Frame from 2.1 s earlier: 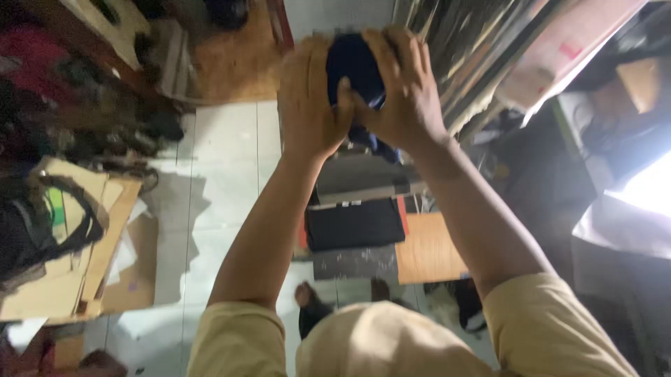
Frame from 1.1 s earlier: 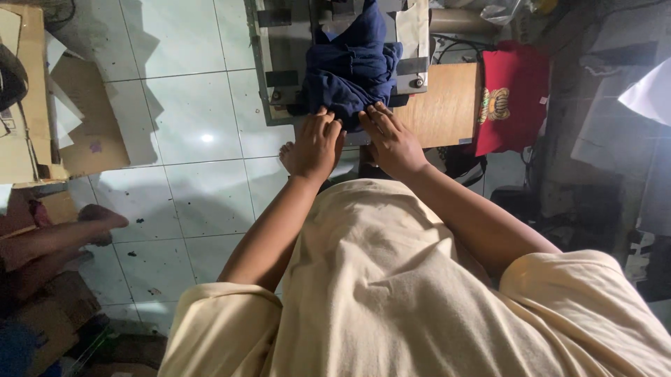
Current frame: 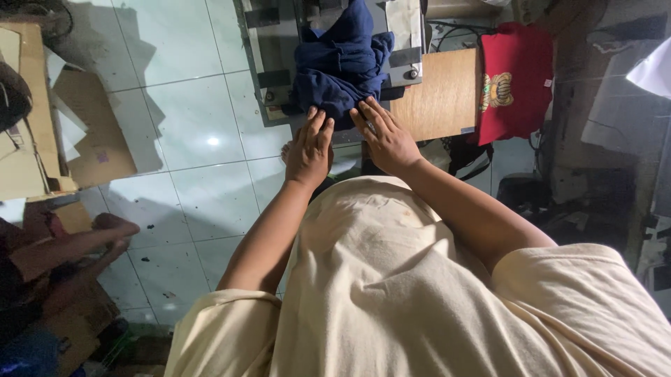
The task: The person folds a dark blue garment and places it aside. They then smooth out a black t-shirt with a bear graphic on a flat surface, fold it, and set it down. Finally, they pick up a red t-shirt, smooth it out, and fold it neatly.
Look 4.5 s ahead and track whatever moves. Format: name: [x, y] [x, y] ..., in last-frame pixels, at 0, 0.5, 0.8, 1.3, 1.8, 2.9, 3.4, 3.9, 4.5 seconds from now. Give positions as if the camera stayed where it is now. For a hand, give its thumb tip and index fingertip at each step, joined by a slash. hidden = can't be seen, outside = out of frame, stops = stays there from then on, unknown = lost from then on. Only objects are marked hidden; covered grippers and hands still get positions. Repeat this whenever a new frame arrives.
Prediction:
dark blue cloth: [342, 68] [341, 64] [339, 65] [338, 66] [339, 67] [336, 66] [333, 66] outside outside
grey metal heat press lid: [331, 44] [330, 37] [327, 38] [326, 40] [326, 37] [325, 36] [323, 22] outside outside
left hand: [329, 139]/[331, 120] [325, 139]/[336, 117] [323, 139]/[336, 117] [319, 140]/[337, 117] [322, 142]/[336, 117] [320, 141]/[335, 116] [327, 146]/[333, 117] [320, 65]/outside unknown
right hand: [366, 134]/[350, 111] [365, 138]/[349, 113] [367, 144]/[350, 112] [370, 141]/[348, 113] [370, 141]/[349, 112] [369, 143]/[348, 113] [368, 140]/[349, 114] [349, 62]/outside unknown

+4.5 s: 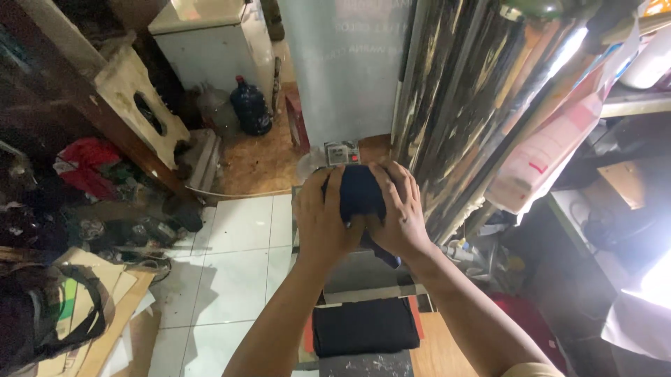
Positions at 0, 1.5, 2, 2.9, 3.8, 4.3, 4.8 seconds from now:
black t-shirt with bear graphic: [365, 327] [353, 310] [355, 300] [362, 338] [364, 345] [364, 352] [367, 366]
left hand: [353, 211]/[343, 162] [334, 329]/[327, 311] [321, 340]/[307, 338] outside outside outside outside/[319, 373]
right hand: [374, 210]/[372, 163] [374, 320]/[374, 301] [405, 324]/[417, 331] [416, 374]/outside [423, 374]/[426, 375] outside/[428, 375] [415, 363]/[425, 361]

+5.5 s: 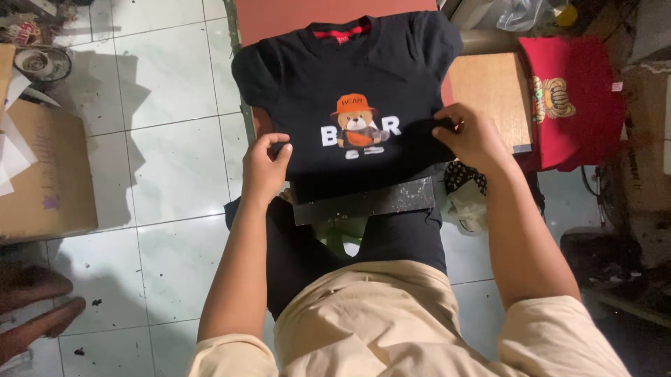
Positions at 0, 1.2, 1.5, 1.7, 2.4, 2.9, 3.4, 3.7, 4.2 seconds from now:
left hand: [290, 146]/[286, 139] [345, 137]/[334, 112] [345, 139]/[341, 113] [346, 131]/[345, 114] [344, 122]/[340, 123] [344, 146]/[331, 108] [341, 133]/[334, 101] [333, 128]/[334, 100] [341, 131]/[332, 98]
right hand: [438, 131]/[438, 116] [367, 133]/[373, 117] [369, 127]/[370, 119] [364, 125]/[370, 109] [368, 117]/[367, 116] [351, 139]/[354, 104] [366, 130]/[366, 97] [344, 141]/[342, 108] [353, 132]/[362, 93]

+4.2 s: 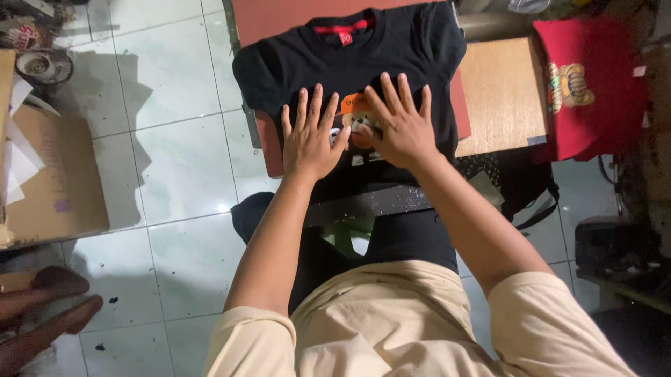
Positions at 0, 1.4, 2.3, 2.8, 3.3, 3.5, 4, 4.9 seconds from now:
left hand: [347, 129]/[337, 94] [348, 124]/[331, 86] [344, 124]/[329, 89] [343, 123]/[331, 91] [359, 147]/[353, 107] [351, 137]/[354, 106] [346, 157]/[339, 138] [340, 141]/[328, 142]
right hand: [359, 129]/[368, 88] [389, 109]/[401, 71] [376, 105]/[389, 68] [357, 142]/[353, 109] [371, 134]/[380, 95] [373, 126]/[378, 97] [394, 141]/[401, 118] [383, 138]/[390, 132]

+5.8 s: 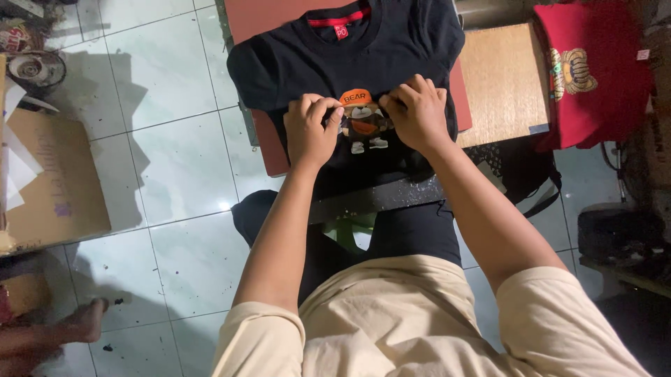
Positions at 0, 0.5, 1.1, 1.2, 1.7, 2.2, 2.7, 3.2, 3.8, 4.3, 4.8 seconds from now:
left hand: [340, 110]/[337, 107] [349, 144]/[338, 116] [353, 145]/[349, 141] [353, 145]/[350, 139] [349, 128]/[341, 120] [343, 124]/[340, 122] [346, 115]/[340, 113] [350, 117]/[345, 112] [349, 115]/[347, 111] stops
right hand: [380, 103]/[396, 101] [396, 130]/[403, 114] [383, 140]/[388, 128] [383, 139]/[388, 130] [378, 128]/[387, 121] [377, 120]/[386, 111] [378, 113]/[384, 106] [369, 114]/[380, 105] [370, 116]/[375, 106] [369, 122]/[373, 102] [364, 114]/[374, 103]

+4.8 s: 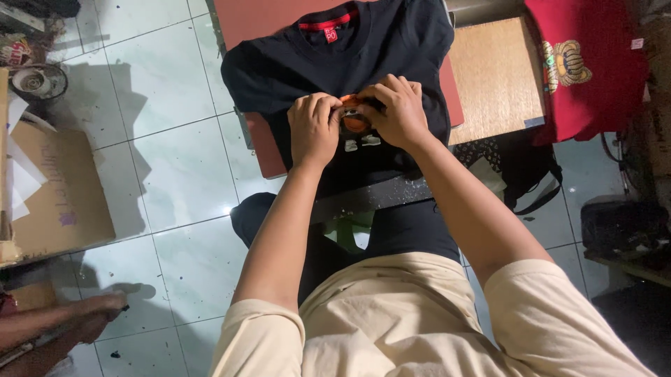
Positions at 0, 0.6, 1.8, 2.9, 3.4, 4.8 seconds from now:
black t-shirt with bear graphic: [348, 101] [349, 99] [348, 104] [350, 108] [356, 109] [355, 65]
left hand: [343, 108]/[338, 105] [342, 106]/[337, 103] [350, 108]/[338, 88] [291, 144]/[264, 136] [221, 123]/[221, 124] [207, 52]/[187, 34]
right hand: [356, 110]/[365, 99] [356, 108]/[361, 98] [371, 127]/[376, 87] [436, 115]/[444, 108] [505, 67]/[511, 64] [506, 22]/outside

